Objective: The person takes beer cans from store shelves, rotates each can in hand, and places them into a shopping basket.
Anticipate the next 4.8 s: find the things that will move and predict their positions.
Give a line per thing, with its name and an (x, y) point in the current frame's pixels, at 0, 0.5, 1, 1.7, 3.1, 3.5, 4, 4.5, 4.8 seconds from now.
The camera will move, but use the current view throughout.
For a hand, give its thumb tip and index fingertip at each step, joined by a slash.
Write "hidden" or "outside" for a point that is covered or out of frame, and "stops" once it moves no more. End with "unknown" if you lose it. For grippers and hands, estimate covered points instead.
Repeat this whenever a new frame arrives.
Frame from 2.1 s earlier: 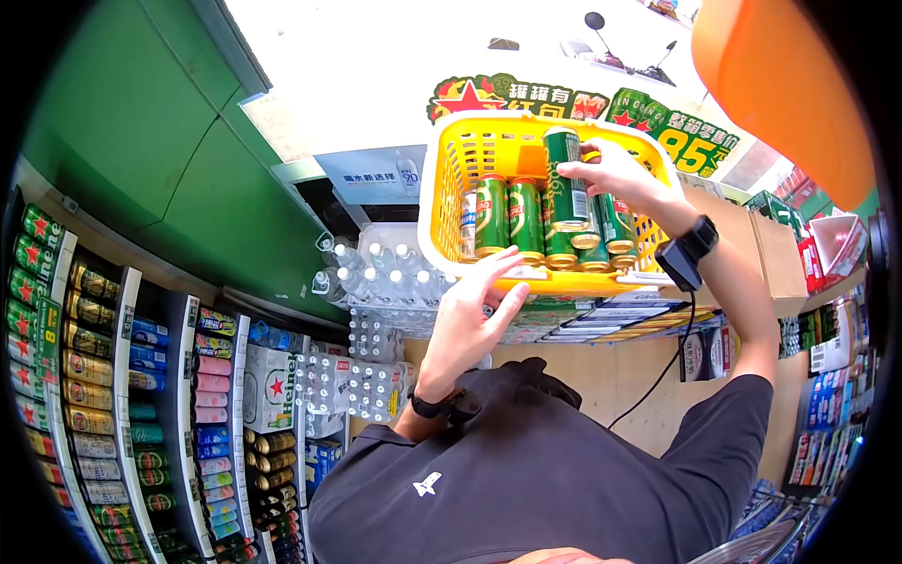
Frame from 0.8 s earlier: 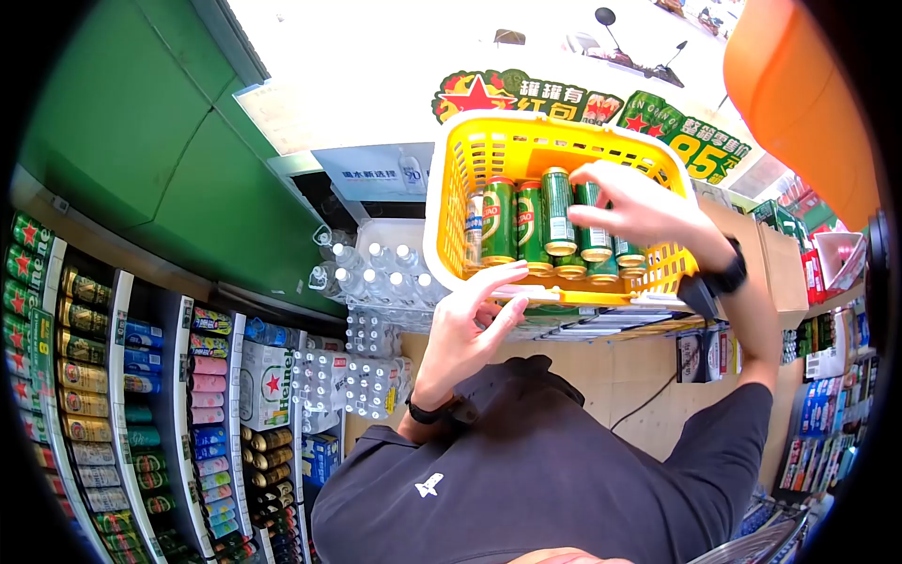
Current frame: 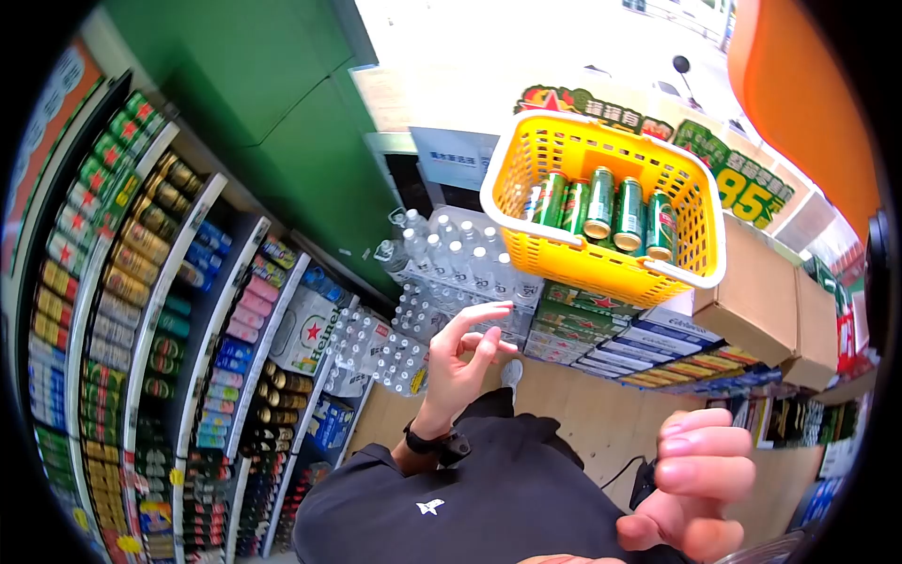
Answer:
left hand: (494, 331)/(502, 312) (388, 434)/(391, 415) (275, 534)/(262, 519) (242, 551)/(236, 542) (199, 454)/(179, 450) (197, 452)/(181, 451) (216, 439)/(201, 432) (207, 406)/(187, 400) (209, 403)/(186, 398)
right hand: (599, 539)/(696, 532) (461, 500)/(432, 468) (319, 541)/(293, 516) (257, 541)/(243, 525) (203, 450)/(180, 433) (203, 451)/(180, 433) (228, 427)/(213, 403) (215, 394)/(193, 375) (217, 392)/(194, 374)

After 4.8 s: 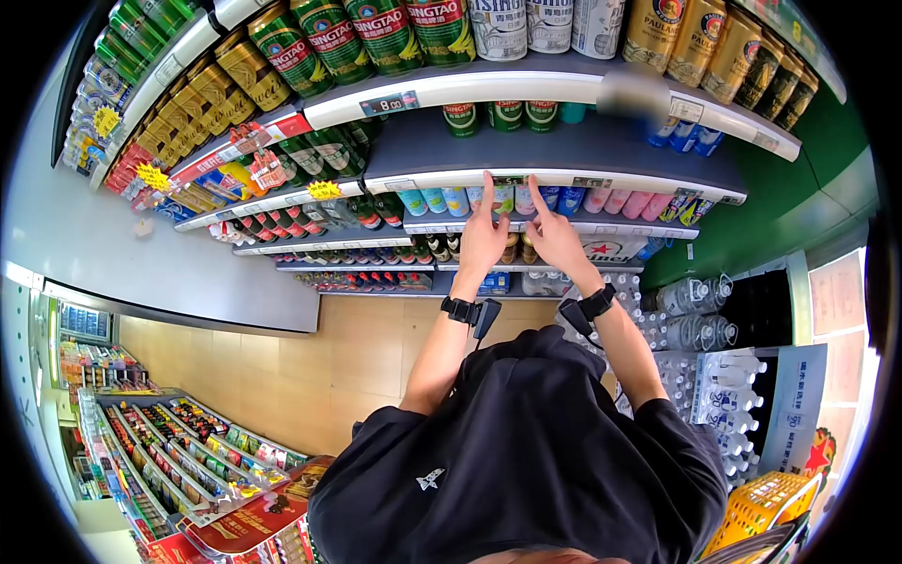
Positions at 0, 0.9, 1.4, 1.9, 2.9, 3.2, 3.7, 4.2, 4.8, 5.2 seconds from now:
left hand: (505, 217)/(484, 173) (588, 229)/(576, 180) (599, 230)/(583, 182) (671, 241)/(679, 192) (670, 252)/(678, 206) (659, 285)/(657, 239) (673, 337)/(671, 317) (733, 253)/(732, 213) (723, 238)/(723, 195) (733, 261)/(731, 234)
right hand: (531, 227)/(536, 176) (605, 225)/(615, 180) (610, 221)/(620, 179) (687, 225)/(710, 201) (703, 241)/(709, 223) (718, 313)/(722, 297) (733, 343)/(740, 322) (746, 256)/(754, 228) (727, 231)/(738, 200) (741, 253)/(742, 228)

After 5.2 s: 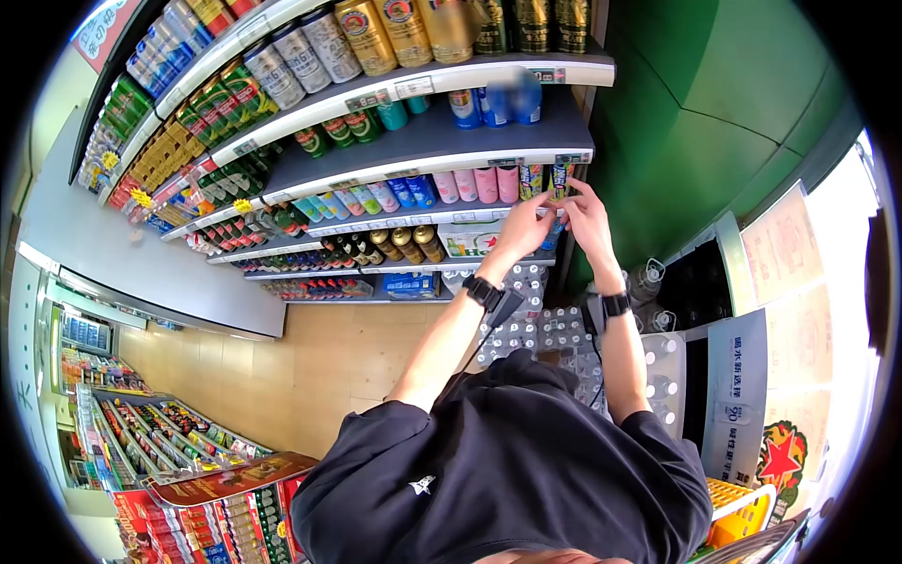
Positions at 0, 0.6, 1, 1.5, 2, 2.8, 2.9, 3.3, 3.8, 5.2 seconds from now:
green Tsingtao beer can: hidden hidden hidden outside outside outside outside (683, 563) (684, 563) outside
left hand: (552, 213)/(550, 188) (397, 329)/(410, 299) (374, 426)/(395, 403) (446, 537)/(479, 530) outside outside outside outside/(693, 559) outside/(690, 562) outside
right hand: (565, 204)/(570, 180) (485, 385)/(517, 334) (442, 509)/(492, 482) outside outside outside outside outside outside outside

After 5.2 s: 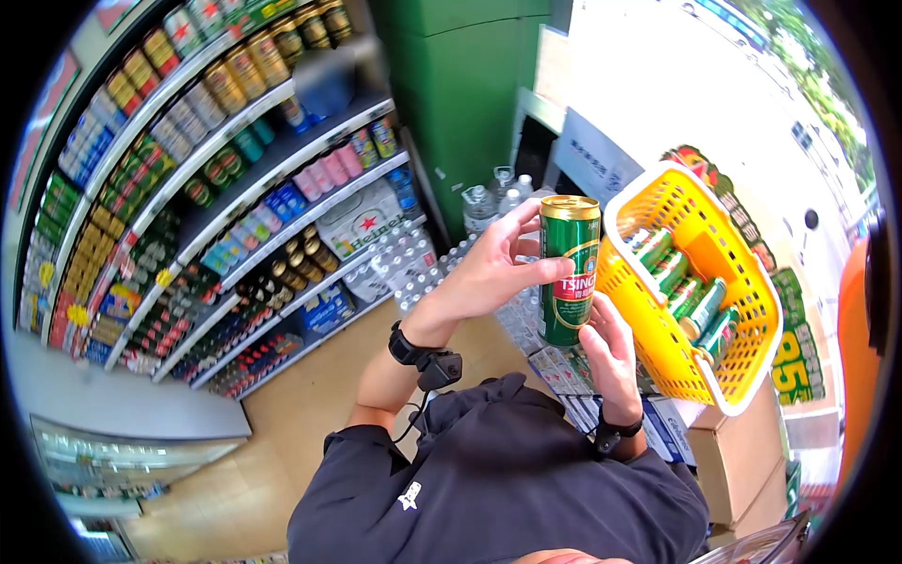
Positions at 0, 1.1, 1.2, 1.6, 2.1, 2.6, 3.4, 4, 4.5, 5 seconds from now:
green Tsingtao beer can: (568, 271) (257, 352) (252, 353) (227, 335) (195, 284) (177, 272) (161, 237) stops
left hand: (567, 270)/(569, 211) (252, 367)/(243, 335) (245, 365)/(238, 334) (221, 342)/(219, 319) (191, 290)/(190, 278) (173, 275)/(171, 272) (161, 251)/(155, 240) (163, 247)/(158, 242) (164, 254)/(163, 245) (167, 259)/(166, 252)
right hand: (579, 332)/(572, 289) (280, 388)/(278, 354) (273, 386)/(272, 355) (241, 356)/(243, 334) (206, 297)/(207, 280) (187, 282)/(188, 268) (172, 252)/(171, 231) stops

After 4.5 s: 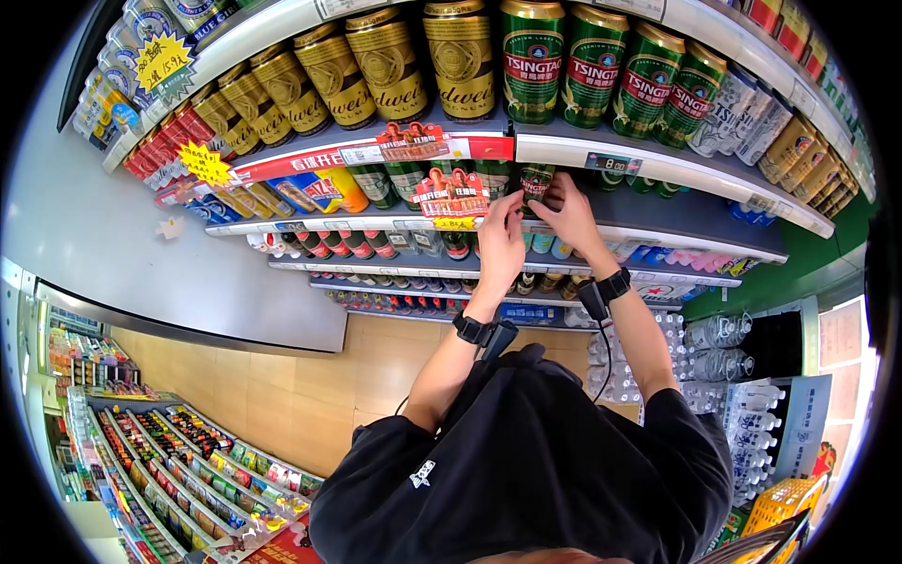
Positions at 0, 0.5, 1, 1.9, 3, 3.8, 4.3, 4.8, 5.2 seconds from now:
left hand: (513, 211)/(519, 194) (512, 222)/(513, 207) (554, 273)/(554, 253) (659, 400)/(661, 371) (682, 562)/(693, 543) unknown
right hand: (532, 205)/(544, 176) (529, 210)/(540, 175) (625, 278)/(623, 230) (714, 416)/(708, 363) outside/(724, 553) unknown

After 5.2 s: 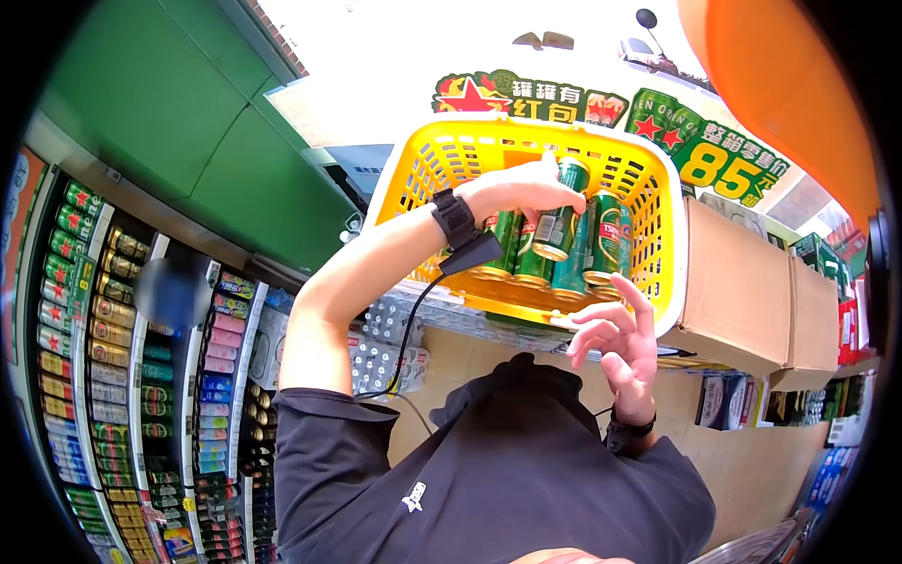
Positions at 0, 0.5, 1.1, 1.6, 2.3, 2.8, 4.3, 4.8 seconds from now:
green Tsingtao beer can: (561, 210) (524, 192) (322, 389) (260, 514) (263, 563) (228, 535) (165, 467) (163, 461)
left hand: (583, 209)/(548, 171) (540, 194)/(515, 139) (309, 417)/(285, 354) (259, 533)/(234, 504) outside/(248, 563) (223, 548)/(216, 537) (172, 486)/(165, 479) (173, 484)/(164, 473)
right hand: (605, 357)/(618, 273) (581, 364)/(586, 281) (370, 411)/(351, 358) (281, 534)/(259, 503) outside/(260, 559) (232, 546)/(226, 531) (172, 477)/(160, 464) (170, 470)/(160, 457)

